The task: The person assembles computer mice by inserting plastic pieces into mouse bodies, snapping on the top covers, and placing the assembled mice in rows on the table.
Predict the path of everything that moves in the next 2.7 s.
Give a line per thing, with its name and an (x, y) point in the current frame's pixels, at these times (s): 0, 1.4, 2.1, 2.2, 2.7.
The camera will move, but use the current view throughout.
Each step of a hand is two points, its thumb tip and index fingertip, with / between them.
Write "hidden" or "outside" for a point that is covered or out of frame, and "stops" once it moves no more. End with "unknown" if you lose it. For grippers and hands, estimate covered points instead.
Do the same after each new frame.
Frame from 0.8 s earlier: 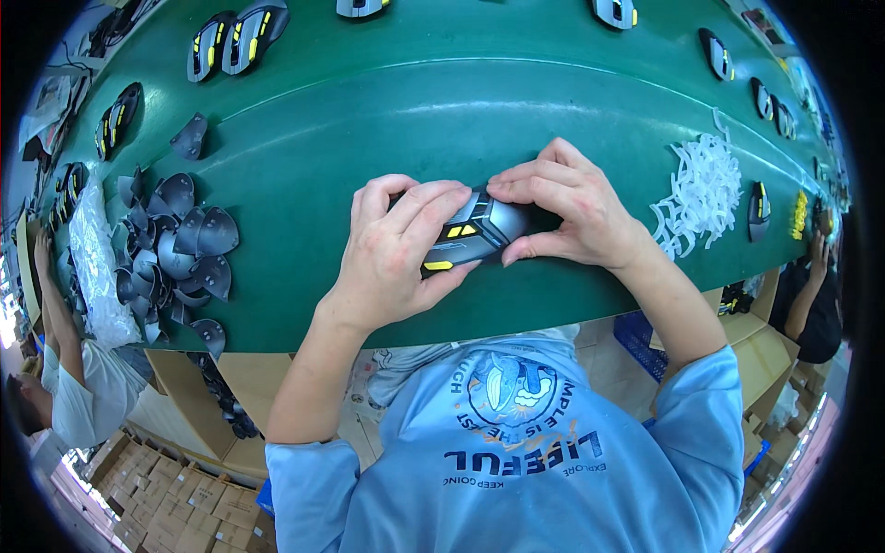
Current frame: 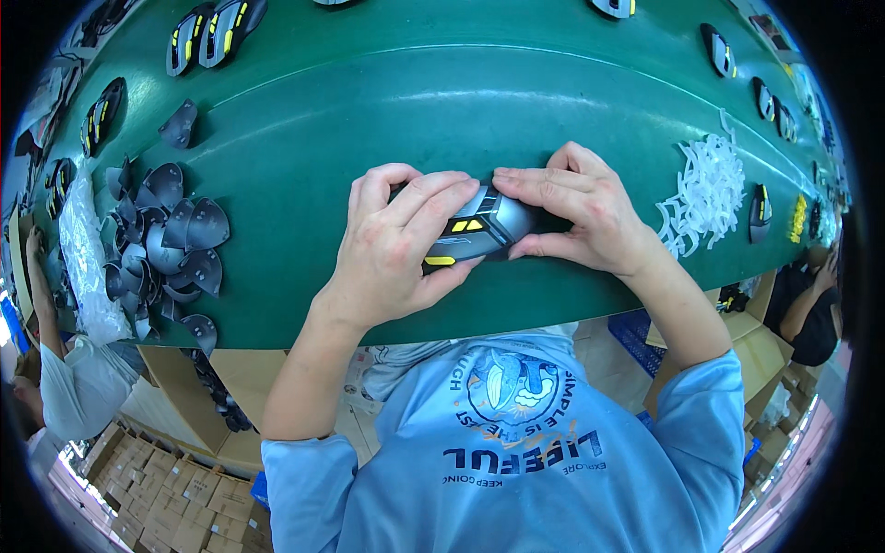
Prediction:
black and yellow mouse with gray top cover: (473, 225) (443, 216) (251, 19) (233, 3) (233, 3)
black and yellow mouse body without top cover: outside outside outside outside (483, 211)
left hand: (458, 254)/(469, 186) (459, 253)/(444, 179) outside (330, 18)/outside (454, 235)/(462, 165)
right hand: (519, 254)/(500, 181) (497, 238)/(487, 173) (554, 246)/(556, 224) (638, 217)/(643, 205) (657, 206)/(666, 203)

